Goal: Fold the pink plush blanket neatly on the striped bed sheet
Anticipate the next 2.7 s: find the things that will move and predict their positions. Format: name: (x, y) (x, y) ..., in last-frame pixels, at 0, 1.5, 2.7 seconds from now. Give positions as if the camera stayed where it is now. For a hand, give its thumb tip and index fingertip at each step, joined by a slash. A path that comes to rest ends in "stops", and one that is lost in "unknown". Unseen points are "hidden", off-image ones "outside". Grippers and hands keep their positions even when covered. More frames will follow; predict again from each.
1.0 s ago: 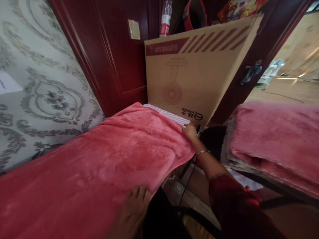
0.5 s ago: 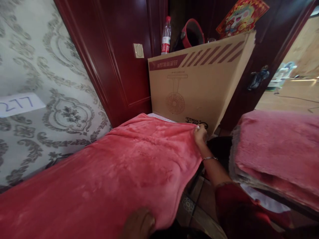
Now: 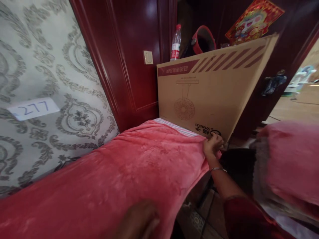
pink plush blanket: (105, 186) (101, 177) (104, 182)
left hand: (152, 209)/(157, 211) (138, 175)/(136, 161) (140, 175)/(137, 160)

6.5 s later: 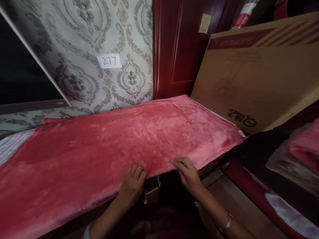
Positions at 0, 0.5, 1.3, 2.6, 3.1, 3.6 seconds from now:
pink plush blanket: (120, 147) (124, 147) (130, 150) (128, 147) (126, 146) (123, 149)
left hand: (140, 176)/(147, 173) (127, 181)/(131, 175) (97, 202)/(105, 198) outside outside outside
right hand: (178, 166)/(170, 164) (166, 166)/(160, 160) (142, 174)/(140, 180) unknown

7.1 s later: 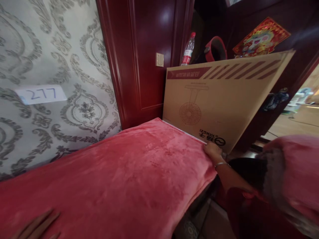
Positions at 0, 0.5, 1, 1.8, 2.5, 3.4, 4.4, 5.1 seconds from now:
pink plush blanket: (102, 189) (100, 188) (105, 179) (106, 173) (103, 169) (107, 187) (98, 228) (96, 232)
right hand: (205, 144)/(206, 146) (186, 143)/(184, 139) (175, 135)/(172, 134) (157, 121)/(162, 116) unknown

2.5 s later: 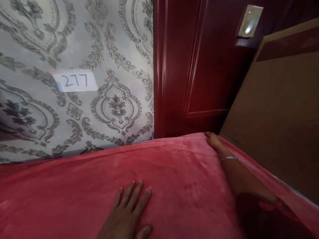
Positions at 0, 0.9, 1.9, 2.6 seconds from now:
pink plush blanket: (112, 196) (112, 226) outside outside
left hand: (145, 223)/(151, 193) (151, 221)/(152, 190) outside outside

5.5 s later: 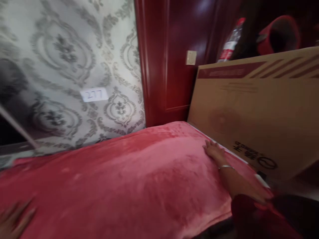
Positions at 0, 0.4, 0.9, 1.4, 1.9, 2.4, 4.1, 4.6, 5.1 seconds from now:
pink plush blanket: (120, 186) (114, 211) (113, 211) (103, 219) (97, 220) (102, 215) (127, 174) (122, 178) (118, 198)
right hand: (205, 145)/(205, 141) (152, 167)/(149, 159) (133, 184)/(131, 174) (10, 232)/(25, 206) (105, 171)/(108, 162) (157, 159)/(161, 153) (179, 137)/(179, 133) (200, 136)/(201, 135) (131, 177)/(130, 165)

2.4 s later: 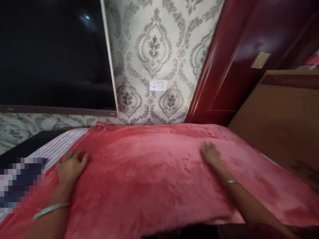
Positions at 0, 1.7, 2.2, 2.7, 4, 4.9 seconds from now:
pink plush blanket: (159, 173) (167, 154) (161, 155) (170, 166) (162, 173) (155, 176)
right hand: (202, 148)/(204, 144) (221, 136)/(220, 133) (246, 141)/(246, 141) (181, 154)/(178, 145) (153, 173)/(149, 159) (175, 169)/(173, 158)

